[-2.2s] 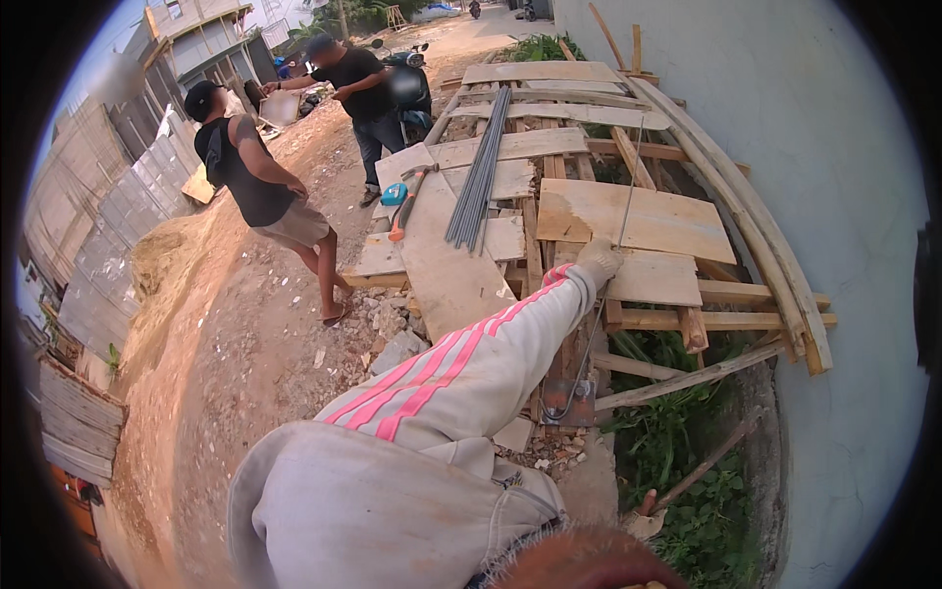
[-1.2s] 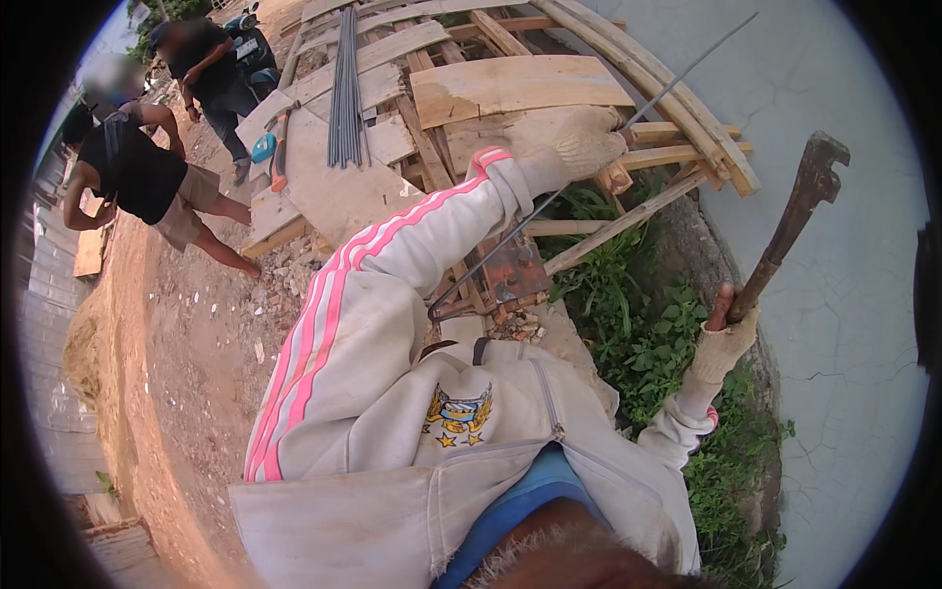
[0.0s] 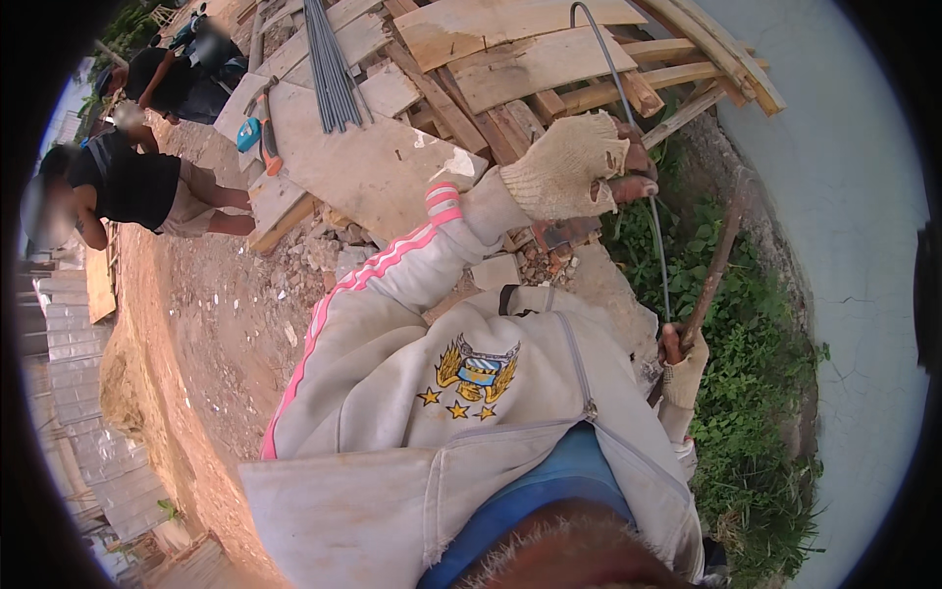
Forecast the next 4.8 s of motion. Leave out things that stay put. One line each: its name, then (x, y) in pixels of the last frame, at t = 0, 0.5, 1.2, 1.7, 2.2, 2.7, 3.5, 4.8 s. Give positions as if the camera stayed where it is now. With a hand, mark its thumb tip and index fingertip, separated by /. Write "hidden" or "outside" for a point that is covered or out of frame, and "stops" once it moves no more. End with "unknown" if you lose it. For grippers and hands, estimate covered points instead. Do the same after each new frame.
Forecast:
thin steel rebar rod with hooked end: (656, 236) (601, 273) (589, 257) (573, 235) (574, 238) (568, 219) (571, 230) (577, 231)
long rusty rebar bending wrench: (711, 283) (649, 314) (647, 298) (645, 280) (643, 295) (643, 303) stops
left hand: (635, 189)/(636, 172) (441, 91)/(444, 91) (503, 119)/(484, 96) (540, 120)/(502, 81) (553, 122)/(525, 77) (553, 132)/(524, 82) (556, 137)/(531, 82) (558, 131)/(536, 82)
right hand: (668, 324)/(670, 331) (613, 351)/(620, 363) (616, 341)/(621, 355) (610, 337)/(615, 352) (595, 350)/(598, 366) (597, 359)/(602, 373) (591, 356)/(593, 373) (603, 357)/(610, 372)

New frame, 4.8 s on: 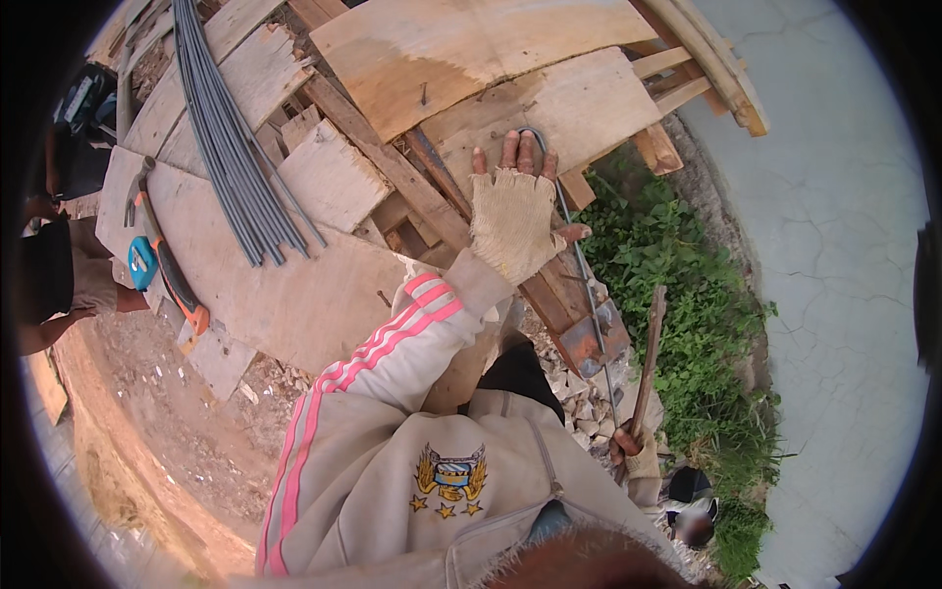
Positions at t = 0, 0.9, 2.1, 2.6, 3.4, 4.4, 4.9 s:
thin steel rebar rod with hooked end: (601, 342) (603, 352) (591, 328) (582, 324) (574, 330) (572, 328) (582, 333)
long rusty rebar bending wrench: (648, 375) (647, 384) (656, 391) (665, 361) (667, 366) (655, 321) (651, 368)
left hand: (582, 228)/(549, 150) (587, 236)/(557, 147) (579, 230)/(531, 143) (558, 216)/(522, 126) (554, 212)/(522, 125) (554, 207)/(530, 122) (575, 213)/(541, 146)
right hand: (619, 431)/(623, 436) (613, 430)/(616, 433) (662, 426)/(669, 424) (679, 384)/(689, 376) (672, 384)/(687, 377) (738, 395)/(741, 387) (668, 480)/(673, 477)

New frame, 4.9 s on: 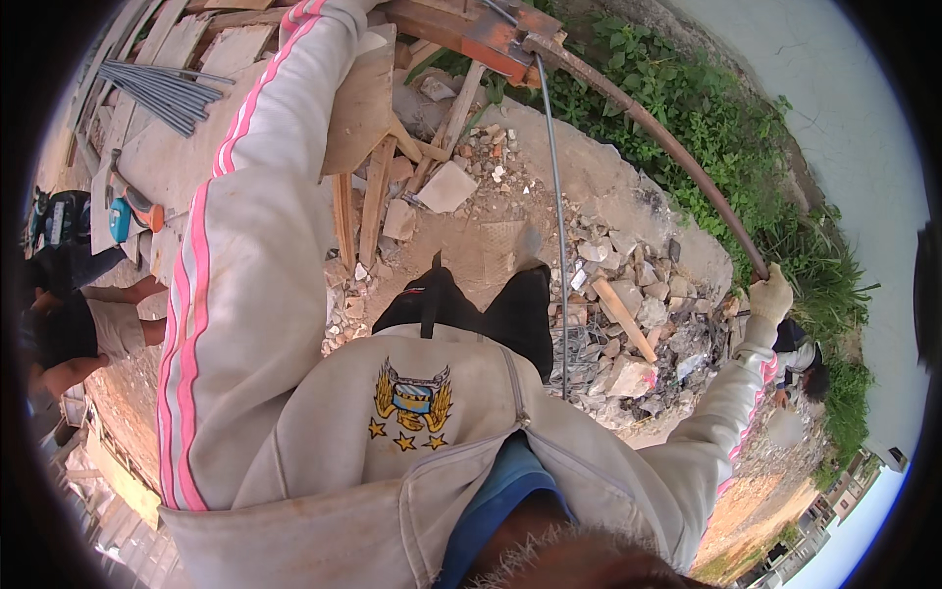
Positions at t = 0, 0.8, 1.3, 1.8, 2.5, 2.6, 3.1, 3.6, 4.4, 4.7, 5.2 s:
thin steel rebar rod with hooked end: (545, 91) (532, 99) (527, 97) (537, 98) (524, 101) (524, 98) (525, 97) (516, 106) (449, 106) (440, 117) (435, 129)
long rusty rebar bending wrench: (670, 143) (666, 184) (646, 220) (664, 212) (664, 205) (667, 205) (656, 208) (647, 224) (629, 238) (621, 239) (630, 224)
left hand: outside outside outside outside outside outside outside outside (382, 52)/outside (322, 324)/(337, 291) (312, 320)/(327, 318)
right hand: (762, 273)/(766, 269) (715, 340)/(721, 336) (662, 400)/(665, 401) (678, 381)/(681, 383) (690, 384)/(697, 378) (695, 387)/(702, 378) (672, 390)/(678, 387) (636, 410)/(642, 405) (599, 420)/(607, 418) (600, 415)/(607, 414) (621, 397)/(635, 412)

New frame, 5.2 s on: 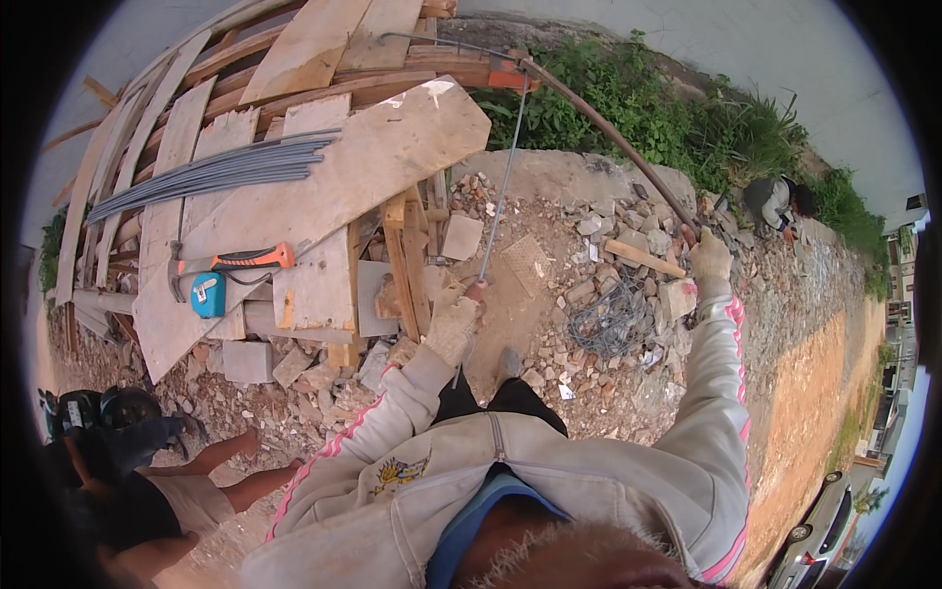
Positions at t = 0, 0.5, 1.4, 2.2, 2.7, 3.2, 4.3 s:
thin steel rebar rod with hooked end: (520, 112) (518, 113) (494, 120) (528, 96) outside (629, 2) (620, 12)
long rusty rebar bending wrench: (618, 138) (622, 140) (611, 164) (636, 130) (678, 130) (727, 151) (675, 57)
left hand: (482, 285)/(489, 284) (473, 288)/(475, 279) (412, 257)/(423, 249) (487, 199)/(488, 202) (535, 148)/(529, 147) (623, 107)/(620, 104) (523, 95)/(488, 85)
right hand: (687, 230)/(701, 239) (694, 226)/(703, 231) (665, 256)/(673, 264) (680, 253)/(687, 258) (657, 266)/(658, 274) (673, 210)/(662, 219) (634, 73)/(623, 66)

